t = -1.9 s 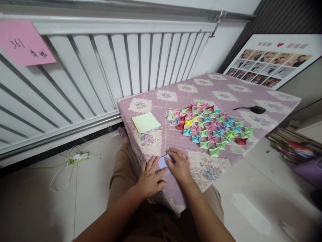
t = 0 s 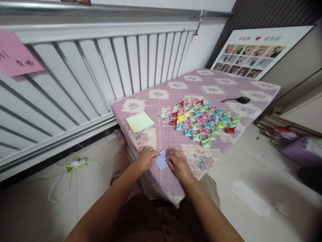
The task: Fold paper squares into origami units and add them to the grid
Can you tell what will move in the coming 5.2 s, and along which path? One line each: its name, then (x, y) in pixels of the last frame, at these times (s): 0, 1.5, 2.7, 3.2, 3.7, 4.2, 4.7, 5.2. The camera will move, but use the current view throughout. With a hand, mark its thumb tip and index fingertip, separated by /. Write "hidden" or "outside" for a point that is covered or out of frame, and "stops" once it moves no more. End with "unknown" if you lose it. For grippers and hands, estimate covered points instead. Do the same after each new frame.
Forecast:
left hand: (157, 157)/(159, 157) (155, 173)/(162, 167) (154, 173)/(162, 166) (154, 172)/(162, 165) (155, 173)/(162, 166) (154, 173)/(162, 166) (156, 167)/(158, 164) (159, 160)/(158, 153)
right hand: (167, 159)/(166, 160) (167, 168)/(164, 165) (165, 164)/(162, 162) (167, 169)/(162, 164) (165, 171)/(160, 163) (173, 161)/(171, 160) (165, 160)/(167, 153) (165, 160)/(167, 155)

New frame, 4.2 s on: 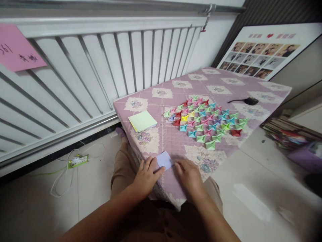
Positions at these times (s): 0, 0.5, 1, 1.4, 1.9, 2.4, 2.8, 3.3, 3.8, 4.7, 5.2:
left hand: (156, 174)/(164, 168) (158, 168)/(160, 165) (161, 161)/(160, 154) (161, 161)/(161, 155) (161, 162)/(161, 160) (162, 160)/(163, 158) (162, 157)/(163, 157) (161, 169)/(160, 169) (160, 165)/(156, 167) stops
right hand: (176, 163)/(174, 161) (168, 161)/(170, 154) (167, 162)/(170, 156) (168, 161)/(170, 159) (167, 163)/(167, 159) (168, 165)/(168, 166) (171, 158)/(169, 160) (172, 169)/(169, 169) (171, 163)/(174, 168) (166, 171)/(163, 165) (161, 171)/(163, 159)

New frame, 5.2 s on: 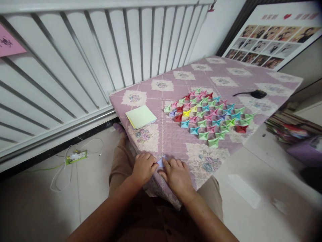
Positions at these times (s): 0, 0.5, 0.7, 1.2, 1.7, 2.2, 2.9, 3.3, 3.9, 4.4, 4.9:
lavender origami paper: (161, 163) (163, 162) (162, 162) (164, 162) (163, 163) (162, 162) (161, 159) (162, 156) (167, 159) (166, 160) (166, 166)
left hand: (157, 164)/(155, 164) (158, 166)/(161, 164) (159, 168)/(161, 165) (160, 166)/(160, 165) (159, 167)/(161, 164) (160, 167)/(161, 164) (158, 161)/(161, 158) (162, 158)/(160, 153) (162, 164)/(162, 158) (159, 165)/(161, 159) (157, 164)/(167, 161)
right hand: (161, 170)/(163, 158) (166, 169)/(162, 156) (166, 167)/(162, 156) (165, 167)/(162, 156) (166, 167)/(161, 156) (166, 166)/(161, 157) (166, 161)/(165, 162) (167, 159)/(166, 160) (173, 162)/(169, 157) (172, 163)/(170, 158) (172, 164)/(169, 162)

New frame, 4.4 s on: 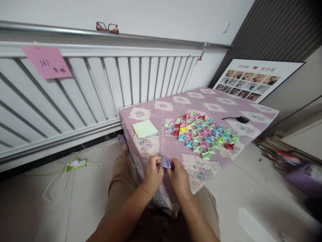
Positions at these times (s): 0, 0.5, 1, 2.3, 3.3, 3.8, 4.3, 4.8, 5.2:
lavender origami paper: (165, 163) (165, 168) (164, 170) stops
left hand: (158, 167)/(161, 160) (157, 166)/(165, 164) (158, 168)/(166, 167) (158, 181)/(164, 174) (158, 182)/(163, 175) (155, 180)/(162, 172) (160, 174)/(161, 171) (159, 170)/(159, 171) (158, 168)/(156, 169)
right hand: (170, 165)/(168, 161) (170, 167)/(167, 165) (171, 171)/(167, 168) (167, 176)/(165, 169) (163, 155)/(165, 147) (166, 174)/(162, 170) (165, 174)/(162, 170) (166, 171)/(166, 171) (167, 167)/(169, 171)

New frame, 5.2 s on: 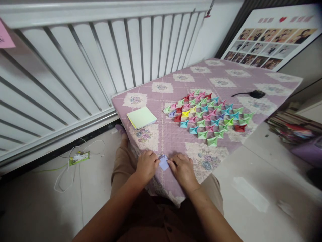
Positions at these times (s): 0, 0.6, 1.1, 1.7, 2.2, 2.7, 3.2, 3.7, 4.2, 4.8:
left hand: (159, 160)/(156, 161) (159, 160)/(155, 160) (162, 164)/(166, 160) (159, 167)/(165, 162) (158, 164)/(164, 160) (159, 166)/(163, 160) (161, 166)/(163, 160) (160, 160)/(164, 161) (162, 161)/(161, 164) (160, 162)/(159, 163)
right hand: (169, 160)/(171, 164) (168, 158)/(172, 163) (169, 158)/(172, 162) (172, 157)/(171, 159) (167, 168)/(165, 160) (166, 171)/(165, 160) (165, 168)/(165, 160) (169, 162)/(166, 162) (170, 163)/(167, 163) (171, 164)/(171, 167)

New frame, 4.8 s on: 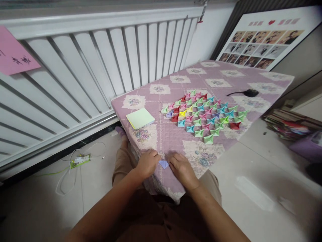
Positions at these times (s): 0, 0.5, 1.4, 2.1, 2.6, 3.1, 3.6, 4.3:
left hand: (159, 160)/(158, 162) (160, 166)/(163, 161) (160, 173)/(163, 165) (158, 168)/(163, 162) (160, 163)/(162, 161) (160, 159)/(162, 160) (160, 167)/(163, 162) (161, 168)/(162, 164)
right hand: (169, 161)/(169, 164) (171, 166)/(166, 162) (164, 175)/(161, 163) (168, 169)/(164, 160) (167, 165)/(164, 161) (168, 163)/(165, 161) (166, 170)/(164, 162) (166, 168)/(164, 162)

